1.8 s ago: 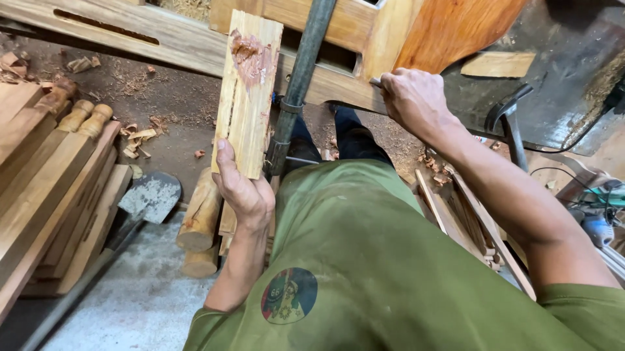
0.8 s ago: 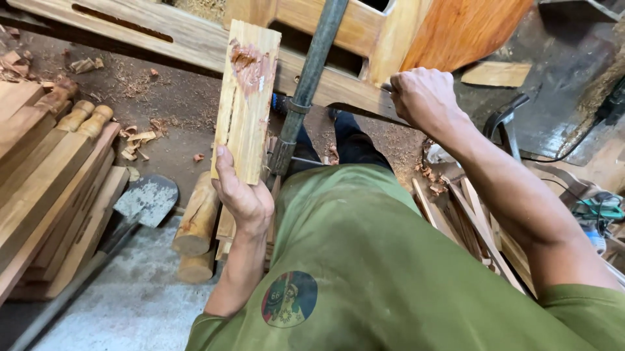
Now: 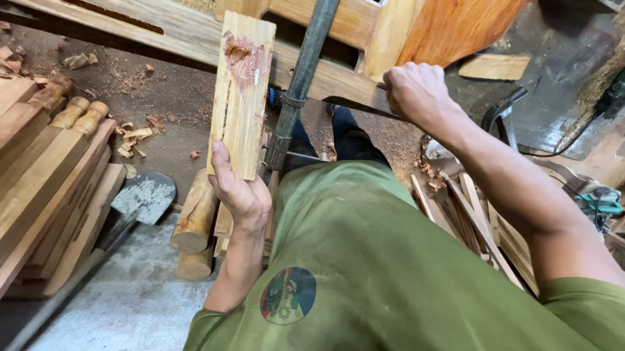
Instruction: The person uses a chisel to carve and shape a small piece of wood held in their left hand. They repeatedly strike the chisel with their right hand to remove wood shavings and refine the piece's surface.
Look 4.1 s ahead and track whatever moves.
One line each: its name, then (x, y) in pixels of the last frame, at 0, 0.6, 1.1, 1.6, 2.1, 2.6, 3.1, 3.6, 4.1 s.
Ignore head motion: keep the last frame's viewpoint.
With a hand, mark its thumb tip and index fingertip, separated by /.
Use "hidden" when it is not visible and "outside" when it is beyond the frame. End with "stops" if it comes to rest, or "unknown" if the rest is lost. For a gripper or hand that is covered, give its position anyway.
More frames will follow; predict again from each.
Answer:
small wooden board with reddish putty: (241, 96) (267, 103) (442, 49) (422, 75) (319, 114) (170, 142) (152, 123) (160, 122) (157, 122)
blue-handled chisel: (387, 88) (437, 95) (505, 79) (479, 100) (426, 101) (272, 26) (250, 18) (263, 24) (287, 36)
left hand: (218, 140)/(225, 133) (246, 151)/(244, 137) (409, 85)/(404, 83) (401, 109)/(398, 106) (309, 165)/(311, 148) (167, 182)/(173, 171) (151, 167)/(163, 159) (164, 168)/(175, 161) (161, 168)/(171, 163)
right hand: (396, 92)/(400, 99) (428, 103)/(435, 101) (491, 78)/(493, 67) (462, 104)/(469, 101) (408, 110)/(412, 102) (262, 40)/(270, 29) (239, 33)/(249, 21) (255, 38)/(269, 30) (270, 45)/(280, 36)

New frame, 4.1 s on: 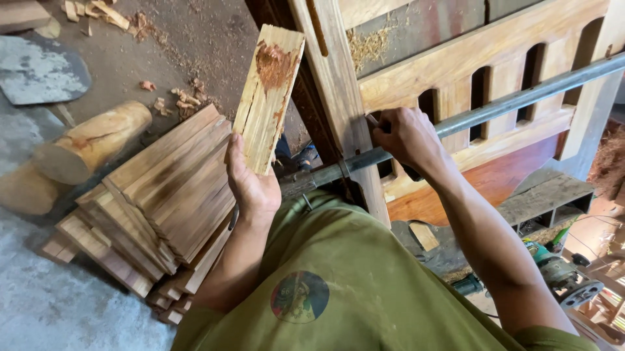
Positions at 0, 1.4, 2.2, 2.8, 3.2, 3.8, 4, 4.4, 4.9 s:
small wooden board with reddish putty: (268, 98) (315, 110) (341, 119) (281, 92) (283, 93) (279, 94) stops
blue-handled chisel: (389, 137) (385, 148) (373, 170) (382, 117) (382, 120) (385, 117) (383, 117) (379, 113) (387, 142)
left hand: (233, 130)/(238, 130) (278, 135)/(290, 131) (299, 141)/(305, 136) (247, 128)/(253, 125) (251, 129)/(257, 130) (246, 130)/(252, 132) stops
right hand: (375, 130)/(382, 130) (366, 143)/(370, 139) (358, 162)/(358, 161) (364, 105)/(374, 105) (364, 114)/(373, 117) (365, 112)/(374, 113) (364, 113)/(372, 114) (360, 110)/(368, 111) (369, 132)/(377, 134)

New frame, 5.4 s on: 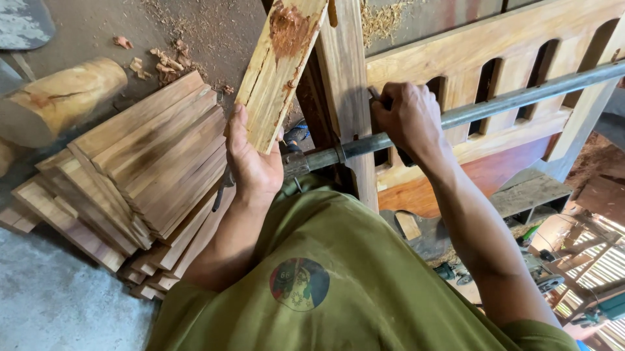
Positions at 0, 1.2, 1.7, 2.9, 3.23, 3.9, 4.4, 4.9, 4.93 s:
small wooden board with reddish putty: (279, 68) (280, 39) (278, 36) (354, 134) (320, 193) (314, 117) (276, 88) (285, 74) (288, 74)
blue-handled chisel: (390, 117) (427, 66) (413, 39) (409, 157) (392, 213) (385, 136) (370, 131) (379, 131) (383, 133)
left hand: (241, 104)/(247, 108) (243, 73)/(241, 76) (245, 78)/(241, 66) (316, 160)/(318, 149) (296, 223)/(299, 214) (275, 164)/(278, 149) (234, 129)/(240, 119) (241, 109)/(250, 102) (243, 108)/(253, 102)
right hand: (374, 108)/(382, 110) (397, 59)/(398, 66) (382, 32)/(387, 57) (389, 147)/(398, 153) (379, 218)/(384, 216) (384, 133)/(382, 135) (366, 104)/(367, 107) (371, 106)/(370, 114) (374, 108)/(374, 118)

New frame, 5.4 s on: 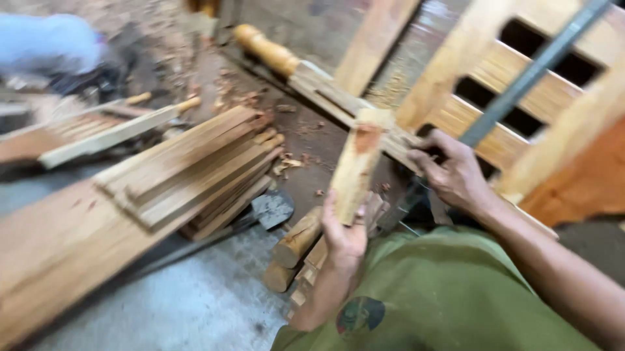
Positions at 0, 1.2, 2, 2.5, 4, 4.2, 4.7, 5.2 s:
small wooden board with reddish putty: (357, 164) (530, 278) (524, 179) (522, 84) (515, 90) (518, 90) (611, 68) outside
blue-handled chisel: (436, 156) (609, 344) outside outside outside outside outside outside
left hand: (338, 188)/(344, 181) (520, 320)/(487, 315) (501, 212)/(494, 194) (493, 105)/(493, 102) (482, 112)/(488, 109) (486, 112)/(490, 109) (555, 96)/(555, 102) outside
right hand: (410, 155)/(416, 149) (598, 340)/(587, 347) outside outside outside outside outside outside

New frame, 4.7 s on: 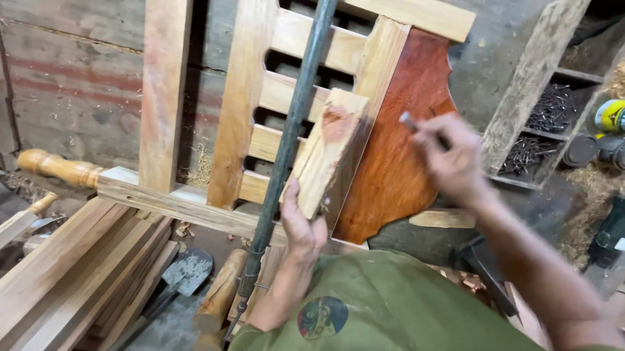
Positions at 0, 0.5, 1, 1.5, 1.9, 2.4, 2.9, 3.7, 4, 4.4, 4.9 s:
small wooden board with reddish putty: (325, 151) (365, 162) (374, 160) (372, 159) (367, 156) (336, 154) (316, 157) (318, 156) (307, 163) (308, 163) (322, 162)
blue-handled chisel: (435, 137) (390, 183) (413, 203) (418, 169) (414, 166) (455, 101) (461, 42) (457, 43) (473, 48) (492, 55) (493, 74)
left hand: (294, 184)/(302, 183) (353, 194)/(356, 184) (359, 194)/(358, 179) (354, 195)/(356, 180) (352, 192)/(354, 179) (320, 190)/(318, 178) (303, 190)/(294, 183) (304, 191)/(295, 184) (292, 196)/(288, 189) (296, 196)/(284, 193) (304, 204)/(292, 203)
right hand: (422, 132)/(422, 134) (374, 178)/(373, 177) (400, 175)/(388, 179) (397, 164)/(393, 158) (395, 162)/(398, 156) (441, 106)/(443, 103) (437, 40)/(437, 40) (436, 44)/(432, 43) (446, 47)/(446, 46) (463, 54)/(462, 54) (481, 74)/(485, 77)

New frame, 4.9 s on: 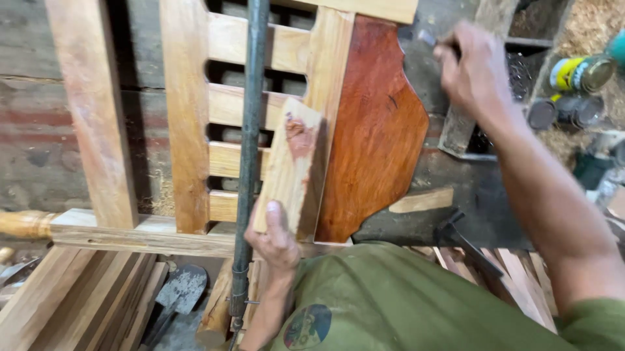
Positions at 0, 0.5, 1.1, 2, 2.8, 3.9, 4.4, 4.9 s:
small wooden board with reddish putty: (289, 166) (339, 206) (311, 160) (289, 152) (279, 155) (276, 153) (309, 153) (369, 263)
blue-handled chisel: (449, 49) (367, 209) (413, 88) (425, 14) (457, 22) (424, 19) (368, 157) (419, 296)
left hand: (278, 213)/(265, 214) (334, 241)/(332, 227) (306, 200)/(306, 191) (282, 191)/(267, 188) (275, 191)/(263, 192) (267, 190)/(260, 192) (309, 198)/(309, 189) (369, 303)/(357, 280)
right hand: (437, 50)/(441, 53) (351, 204)/(352, 204) (411, 94)/(410, 97) (395, 19)/(399, 21) (431, 24)/(434, 28) (398, 21)/(402, 19) (355, 156)/(350, 148) (401, 298)/(395, 295)

